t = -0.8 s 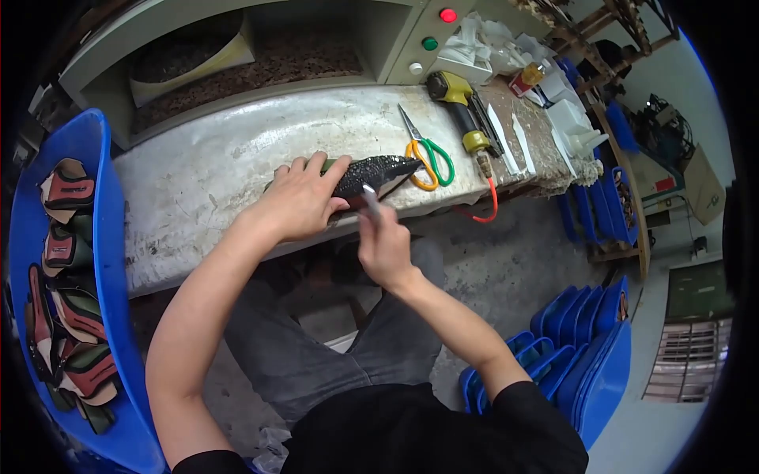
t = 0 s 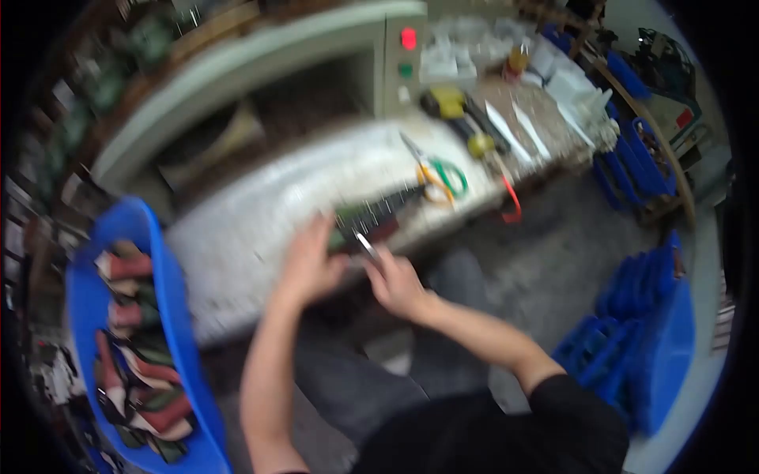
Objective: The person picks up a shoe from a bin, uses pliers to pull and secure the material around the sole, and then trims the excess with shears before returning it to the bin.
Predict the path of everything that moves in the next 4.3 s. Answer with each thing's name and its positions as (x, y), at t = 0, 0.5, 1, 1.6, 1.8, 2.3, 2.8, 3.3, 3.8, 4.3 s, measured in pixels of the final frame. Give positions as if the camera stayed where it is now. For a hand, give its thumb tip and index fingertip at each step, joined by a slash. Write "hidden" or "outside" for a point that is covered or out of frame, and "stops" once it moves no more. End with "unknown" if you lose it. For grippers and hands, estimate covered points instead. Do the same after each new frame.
black glittery shoe on green last: (365, 222) (391, 213) (392, 213) (393, 212) (395, 211) (391, 211) (393, 211) (397, 205) (396, 206) (390, 213)
metal lasting pliers: (368, 248) (438, 255) (407, 240) (414, 240) (410, 239) (401, 236) (410, 234) (406, 231) (406, 230) (424, 232)
left hand: (345, 265)/(334, 215) (398, 223)/(387, 192) (387, 228)/(388, 195) (384, 226)/(388, 192) (388, 230)/(395, 193) (387, 230)/(389, 191) (388, 220)/(389, 197) (395, 210)/(392, 195) (393, 216)/(388, 202) (394, 224)/(389, 199)
right hand: (371, 269)/(370, 257) (431, 268)/(423, 272) (405, 258)/(395, 259) (415, 256)/(411, 250) (413, 259)/(412, 250) (407, 253)/(412, 246) (417, 256)/(420, 250) (415, 245)/(420, 239) (411, 252)/(417, 248) (414, 241)/(417, 240)

